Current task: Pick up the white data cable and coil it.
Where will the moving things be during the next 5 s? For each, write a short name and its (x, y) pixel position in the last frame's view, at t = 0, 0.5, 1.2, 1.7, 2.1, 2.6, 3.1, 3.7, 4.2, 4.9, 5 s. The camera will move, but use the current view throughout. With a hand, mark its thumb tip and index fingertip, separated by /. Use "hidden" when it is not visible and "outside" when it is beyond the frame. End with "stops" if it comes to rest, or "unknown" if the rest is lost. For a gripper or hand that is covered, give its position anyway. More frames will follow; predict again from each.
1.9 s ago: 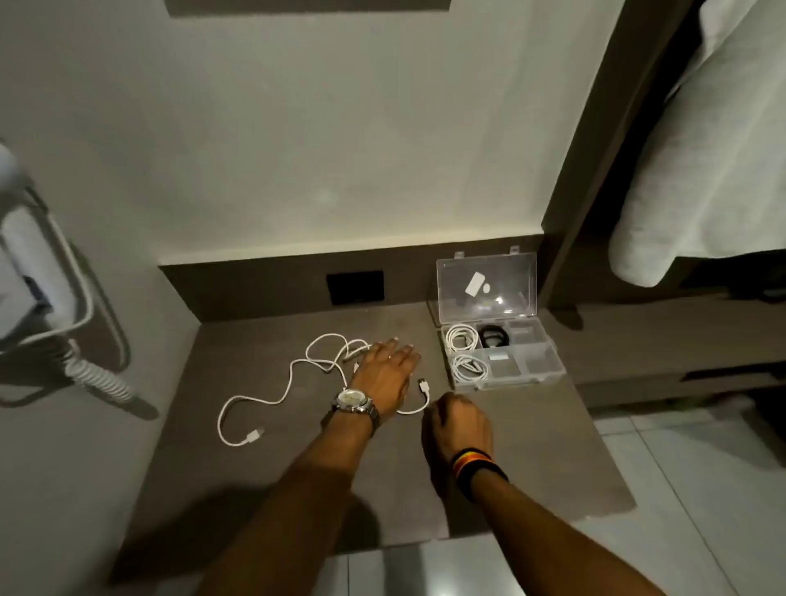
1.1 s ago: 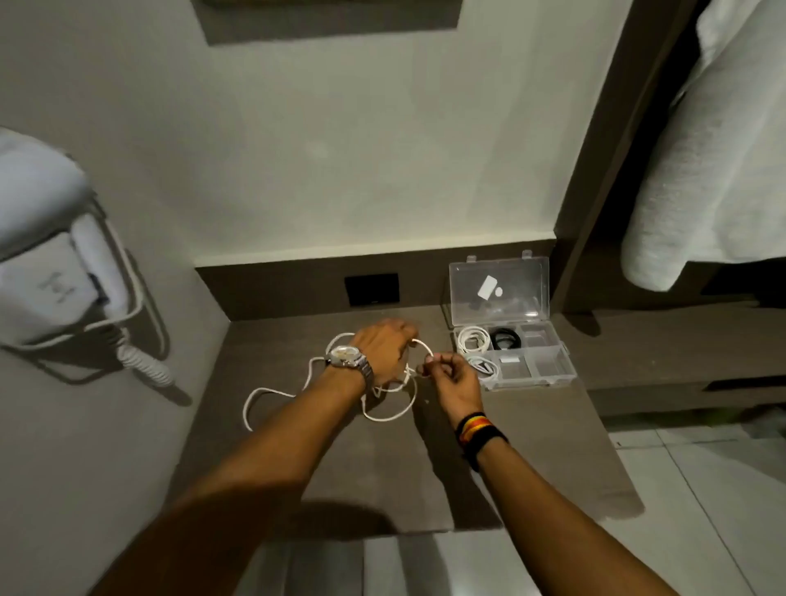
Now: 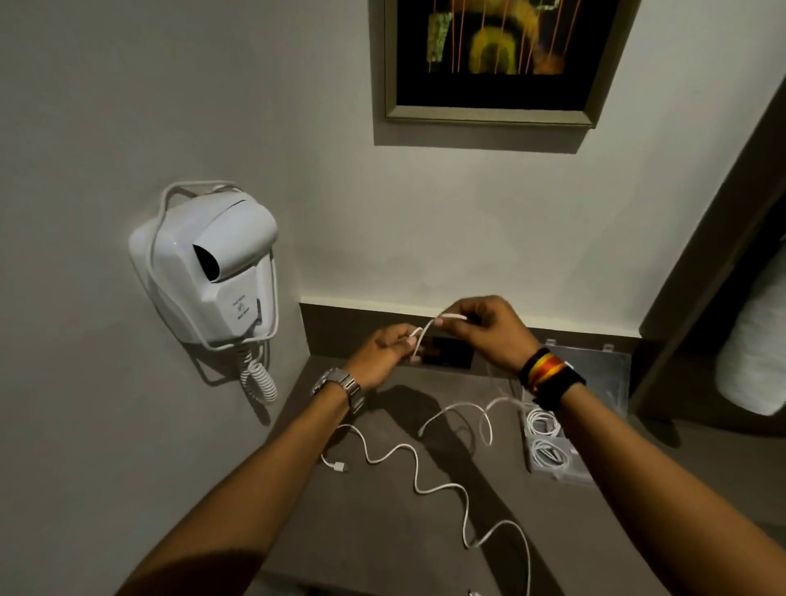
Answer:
white data cable: (432, 322) (406, 340) (401, 340) (425, 338) (376, 351) (393, 344) (411, 370) (410, 355) (423, 360) (421, 371) (419, 371)
left hand: (413, 336)/(430, 341) (393, 296)/(402, 296) (388, 303)/(404, 307) (412, 326)/(432, 333) (371, 323)/(383, 336) (377, 317)/(397, 323) (404, 354)/(420, 373) (399, 347)/(416, 351) (414, 350)/(413, 366) (404, 363)/(404, 370) (402, 360)/(402, 370)
right hand: (437, 320)/(437, 327) (414, 373)/(416, 387) (417, 385)/(420, 403) (434, 317)/(433, 319) (407, 393)/(428, 408) (415, 386)/(423, 411) (430, 345)/(434, 335) (427, 362)/(420, 337) (433, 365)/(432, 351) (429, 395)/(425, 345) (427, 398)/(423, 350)

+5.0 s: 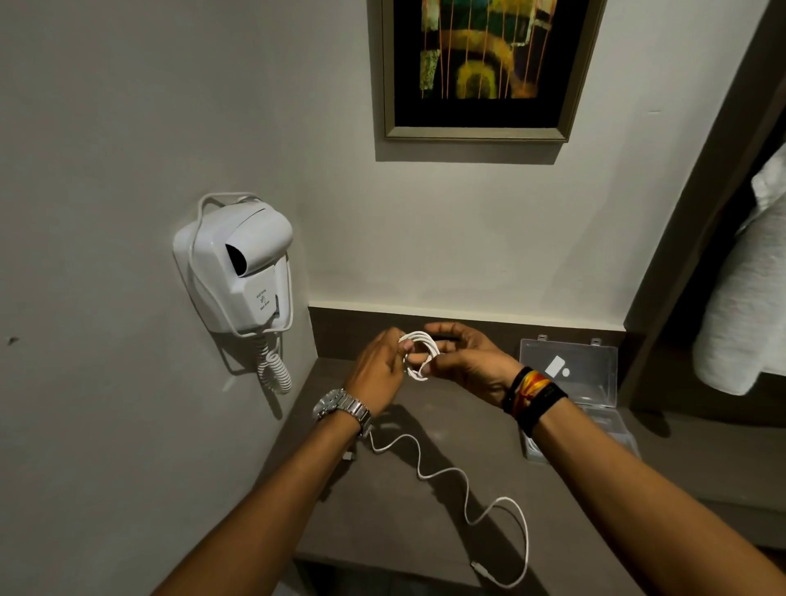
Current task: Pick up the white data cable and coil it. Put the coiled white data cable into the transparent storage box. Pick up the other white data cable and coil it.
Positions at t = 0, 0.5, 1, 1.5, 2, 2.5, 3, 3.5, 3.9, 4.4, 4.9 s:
white data cable: (419, 355) (399, 349) (402, 349) (472, 390) (571, 412) (589, 437) (581, 443) (581, 444) (582, 442) (580, 448) (580, 448)
white data cable: (446, 469) (446, 469) (446, 469) (446, 469) (446, 469) (446, 469) (446, 469) (446, 469) (446, 469) (446, 469) (428, 468)
left hand: (404, 344)/(404, 353) (388, 337)/(389, 352) (391, 335)/(392, 351) (464, 376)/(464, 379) (557, 406)/(557, 399) (574, 442)/(573, 441) (573, 445)/(565, 440) (572, 441)/(562, 432) (562, 431)/(566, 427) (494, 505)/(498, 504) (502, 550)/(497, 557)
right hand: (427, 374)/(422, 335) (411, 369)/(409, 358) (404, 365)/(410, 356) (489, 383)/(486, 394) (583, 412)/(585, 416) (593, 437)/(600, 440) (590, 443)/(588, 440) (592, 449)/(585, 435) (599, 439)/(589, 434) (537, 560)/(525, 543) (514, 548)/(514, 537)

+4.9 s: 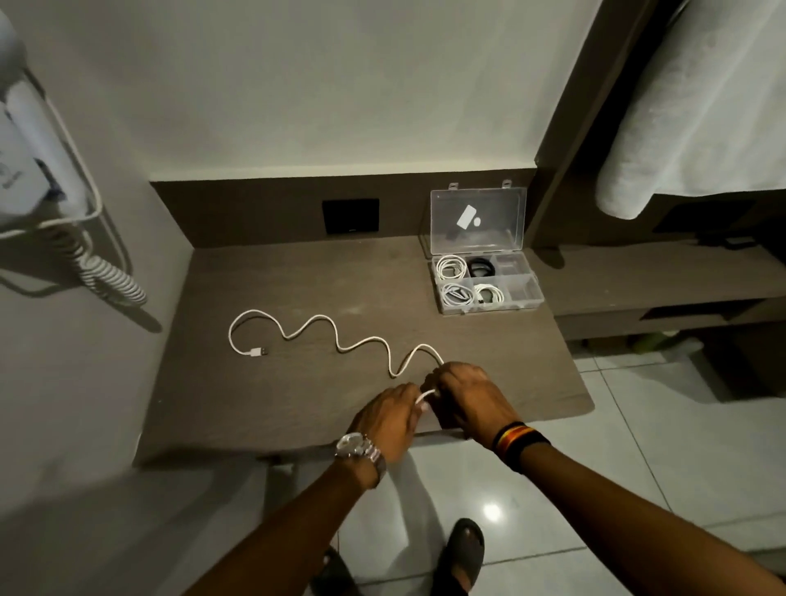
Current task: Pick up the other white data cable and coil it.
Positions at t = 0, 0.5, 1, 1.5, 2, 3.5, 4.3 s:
white data cable: (343, 349) (345, 286) (336, 254) (295, 260) (307, 219) (306, 233) (311, 235)
left hand: (425, 403)/(421, 409) (320, 237)/(328, 224) (331, 241)/(355, 249) (279, 220)/(298, 220) (291, 204)/(323, 207) (287, 216)/(315, 223) (317, 233)/(330, 246)
right hand: (436, 398)/(435, 388) (351, 309)/(339, 305) (346, 227)/(352, 219) (319, 300)/(318, 303) (319, 210)/(314, 223) (331, 214)/(332, 226) (337, 210)/(334, 195)

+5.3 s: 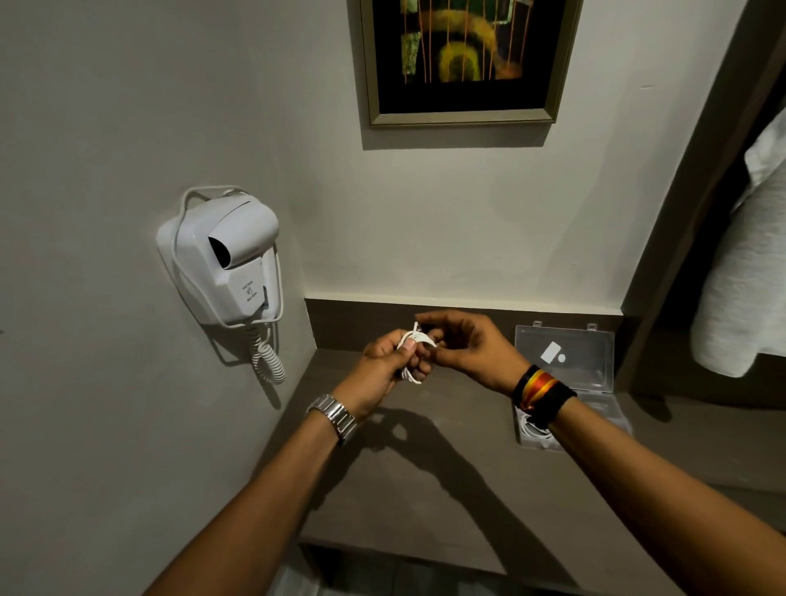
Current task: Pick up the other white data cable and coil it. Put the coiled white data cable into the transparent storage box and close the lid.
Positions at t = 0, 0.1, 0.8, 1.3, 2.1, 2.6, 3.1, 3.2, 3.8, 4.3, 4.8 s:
white data cable: (416, 350) (420, 352) (422, 362) (414, 373) (554, 410) (617, 430) stops
left hand: (411, 341)/(426, 349) (414, 340)/(426, 354) (409, 352)/(406, 361) (408, 357)/(409, 366) (545, 404)/(541, 396) (596, 425)/(597, 431) (616, 426)/(606, 420) (614, 426)/(603, 424) (605, 427)/(591, 405) (601, 415)/(589, 410) (609, 423)/(610, 419)
right hand: (428, 352)/(418, 318) (424, 351)/(419, 325) (429, 357)/(418, 335) (429, 354)/(422, 353) (569, 411)/(569, 409) (624, 425)/(630, 425) (629, 430)/(628, 431) (629, 431)/(627, 427) (625, 435)/(618, 417) (622, 431)/(626, 420) (622, 434)/(623, 424)

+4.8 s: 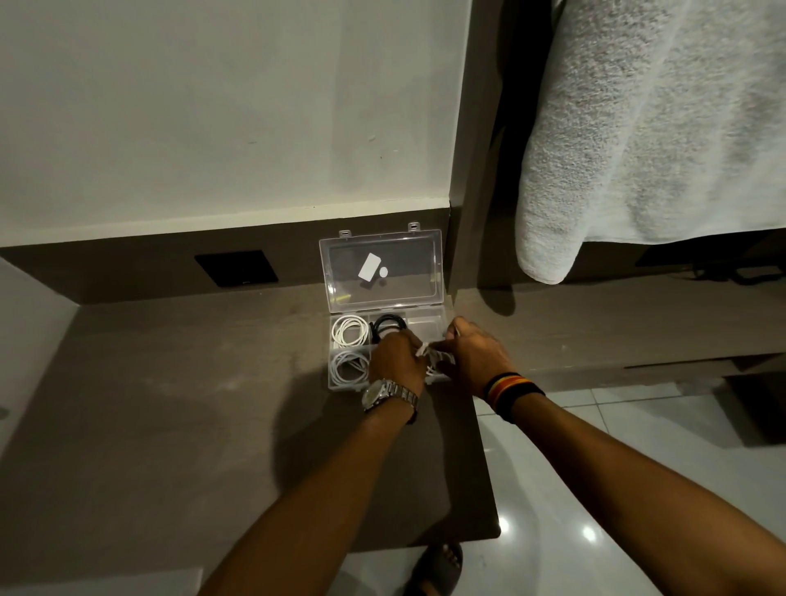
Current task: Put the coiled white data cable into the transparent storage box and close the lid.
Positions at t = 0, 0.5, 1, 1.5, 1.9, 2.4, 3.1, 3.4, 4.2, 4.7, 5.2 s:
left hand: (422, 354)/(424, 348) (441, 374)/(423, 368) (433, 373)/(419, 363) (431, 372)/(416, 361) (419, 352)/(416, 350) (422, 352)/(413, 342) (434, 367)/(415, 359) (419, 360)/(414, 359) stops
right hand: (435, 363)/(440, 349) (459, 370)/(452, 343) (449, 369)/(453, 346) (448, 369)/(452, 348) (443, 363)/(452, 348) (447, 363)/(445, 361) (446, 365)/(448, 353) (437, 362)/(451, 349) (428, 355)/(445, 345) (431, 353)/(448, 344) (450, 359)/(450, 342)

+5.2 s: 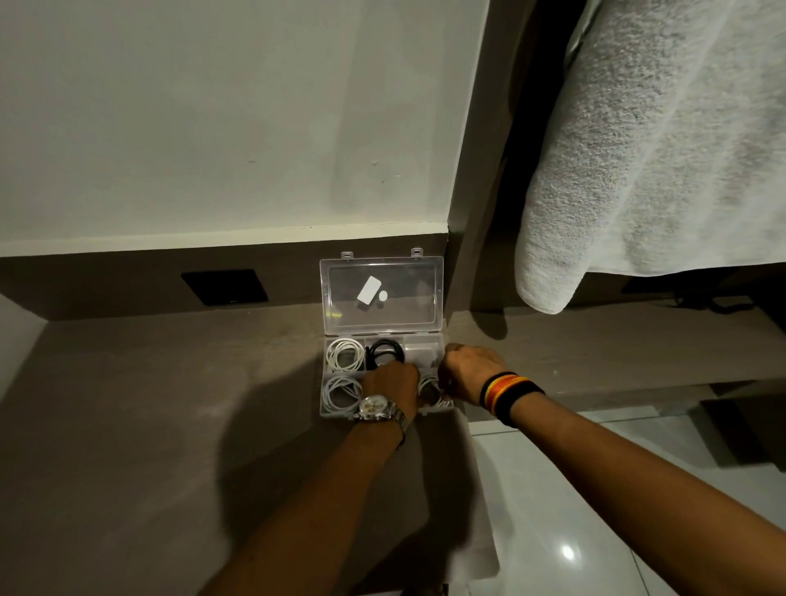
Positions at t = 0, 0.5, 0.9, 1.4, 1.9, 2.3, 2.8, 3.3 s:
transparent storage box with hinged lid: (384, 353) (384, 353) (384, 353) (384, 353) (388, 358) (387, 379) (388, 375) (384, 328)
left hand: (419, 390)/(408, 386) (413, 383)/(407, 379) (414, 388)/(408, 383) (341, 336)/(344, 325) (342, 322)/(332, 293) (349, 423)/(358, 384) (334, 430)/(341, 395) (351, 396)/(348, 361)
right hand: (447, 386)/(446, 368) (438, 394)/(440, 362) (441, 393)/(445, 379) (442, 345)/(449, 331) (434, 327)/(444, 303) (427, 434)/(422, 393) (430, 423)/(426, 401) (424, 364)/(419, 335)

